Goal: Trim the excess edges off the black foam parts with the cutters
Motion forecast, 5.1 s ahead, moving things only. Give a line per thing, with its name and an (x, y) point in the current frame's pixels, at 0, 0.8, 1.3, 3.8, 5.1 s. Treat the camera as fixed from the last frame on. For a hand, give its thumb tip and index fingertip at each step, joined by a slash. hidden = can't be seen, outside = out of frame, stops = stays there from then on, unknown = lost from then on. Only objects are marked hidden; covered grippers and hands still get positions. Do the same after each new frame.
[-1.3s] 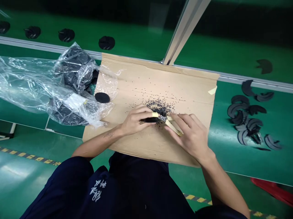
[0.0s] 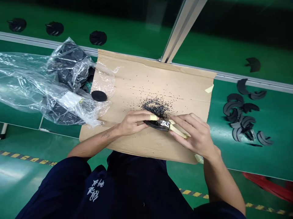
yellow-handled cutters: (175, 129) (173, 130) (181, 125) (190, 127) (190, 127)
assembled black foam disc: (156, 125) (155, 129) (150, 124) (120, 38) (120, 38)
black foam disc: (99, 96) (99, 96) (99, 96) (100, 90) (152, 108)
black foam crescent: (254, 64) (254, 64) (254, 64) hidden (169, 114)
left hand: (153, 123)/(160, 118) (151, 123)/(160, 121) (151, 125)/(157, 117) (101, 92)/(99, 91) (153, 106)/(152, 99)
right hand: (169, 129)/(169, 116) (169, 130)/(167, 118) (175, 125)/(176, 115) unknown

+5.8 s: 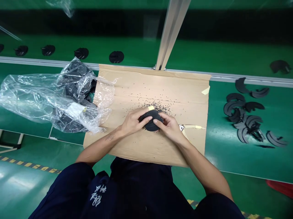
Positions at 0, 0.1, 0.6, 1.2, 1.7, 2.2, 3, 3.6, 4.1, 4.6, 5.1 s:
black foam disc: (151, 119) (151, 119) (149, 118) (150, 117) (152, 119) (153, 119) (149, 125) (149, 125) (145, 135) (148, 121) (145, 122)
black foam crescent: (157, 121) (157, 121) (158, 120) (156, 121) (157, 121) (157, 120) (153, 125) (153, 125) (148, 136) (153, 122) (149, 123)
left hand: (152, 117)/(155, 107) (151, 117)/(155, 107) (150, 114)/(148, 109) (149, 114)/(147, 107) (150, 115)/(153, 108) (152, 118)/(154, 108) (153, 126)/(156, 118) (145, 125)/(156, 121) (152, 133)/(152, 130) (153, 123)/(152, 115) (154, 128)/(156, 120)
right hand: (153, 119)/(150, 117) (153, 119)/(151, 117) (153, 118)/(154, 116) (152, 121)/(152, 117) (153, 120)/(154, 118) (154, 119)/(154, 119) (152, 123)/(151, 123) (151, 127)/(152, 125) (153, 130)/(152, 127) (164, 132)/(165, 119) (179, 135)/(176, 123)

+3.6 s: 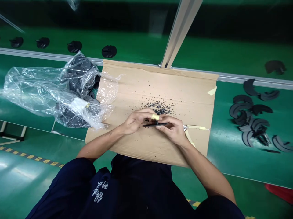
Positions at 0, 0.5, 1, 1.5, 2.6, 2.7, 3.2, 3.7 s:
yellow-handled cutters: (190, 131) (190, 131) (190, 131) (189, 135) (173, 123) (173, 122) (161, 135) (176, 126)
black foam disc: (153, 124) (149, 133) (152, 119) (150, 120) (152, 119) (152, 119) (153, 123) (156, 123)
black foam crescent: (157, 124) (152, 134) (157, 120) (153, 121) (156, 120) (156, 119) (156, 124) (160, 124)
left hand: (149, 124)/(161, 120) (156, 132)/(156, 129) (157, 122)/(156, 114) (158, 127)/(160, 119) (158, 121)/(160, 114) (157, 120)/(159, 113) (154, 122)/(162, 118) (157, 125)/(160, 119)
right hand: (155, 126)/(156, 124) (157, 130)/(156, 126) (168, 132)/(169, 118) (183, 135)/(181, 123) (168, 122)/(170, 114) (168, 123)/(170, 115) (163, 131)/(158, 126) (172, 125)/(168, 116)

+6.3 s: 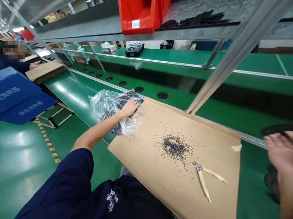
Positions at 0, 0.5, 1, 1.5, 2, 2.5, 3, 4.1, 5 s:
black foam disc: hidden (130, 107) (168, 132) (172, 144) (168, 145) (169, 147) (170, 147) (171, 150) (172, 151)
black foam crescent: (276, 130) (234, 133) (179, 145) (184, 146) (182, 146) (180, 146) (181, 146) (181, 143) (180, 143)
left hand: (136, 107)/(139, 108) (127, 103)/(128, 105) (169, 132)/(168, 119) (173, 144)/(177, 139) (171, 143)/(172, 138) (173, 144)/(169, 140) (172, 144)/(169, 140) (175, 155)/(179, 147) (173, 155)/(178, 149)
right hand: outside/(281, 135) (234, 135)/(240, 134) (174, 148)/(177, 142) (173, 149)/(173, 150) (173, 149)/(172, 147) (171, 150)/(170, 148) (173, 149)/(172, 149) (174, 153)/(172, 151) (172, 153)/(171, 154)

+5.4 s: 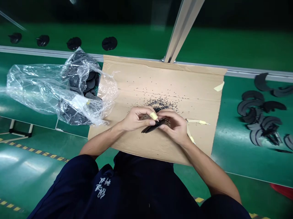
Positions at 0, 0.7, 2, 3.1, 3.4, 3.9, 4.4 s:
yellow-handled cutters: (191, 125) (191, 125) (178, 126) (180, 121) (178, 123) (182, 127) (180, 128)
black foam disc: (152, 127) (155, 122) (156, 119) (153, 115) (154, 118) (161, 123) (161, 125)
black foam crescent: (155, 126) (158, 123) (160, 120) (158, 115) (158, 119) (164, 125) (164, 127)
left hand: (157, 124)/(156, 121) (153, 117)/(157, 119) (158, 123)/(162, 116) (159, 117)/(162, 110) (159, 120)/(160, 112) (156, 121)/(165, 115) (158, 122)/(166, 116)
right hand: (158, 125)/(157, 116) (159, 121)/(156, 119) (171, 129)/(171, 115) (171, 123)/(175, 113) (167, 122)/(167, 115) (179, 125)/(175, 115) (176, 124)/(173, 115)

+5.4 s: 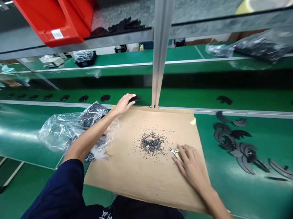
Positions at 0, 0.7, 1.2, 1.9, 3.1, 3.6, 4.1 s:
black foam disc: (134, 99) (145, 126) (148, 131) (150, 121) (119, 98) stops
black foam crescent: (135, 99) (143, 125) (145, 129) (148, 120) (121, 99) stops
black foam disc: hidden hidden hidden hidden hidden (100, 119) (144, 143)
black foam crescent: (224, 100) (224, 100) (224, 100) (224, 100) hidden (189, 133) (152, 148)
left hand: (137, 101)/(137, 96) (151, 136)/(151, 117) (151, 140)/(153, 117) (144, 124)/(147, 114) (93, 135)/(96, 135) (98, 124)/(100, 122) (143, 138)/(146, 132)

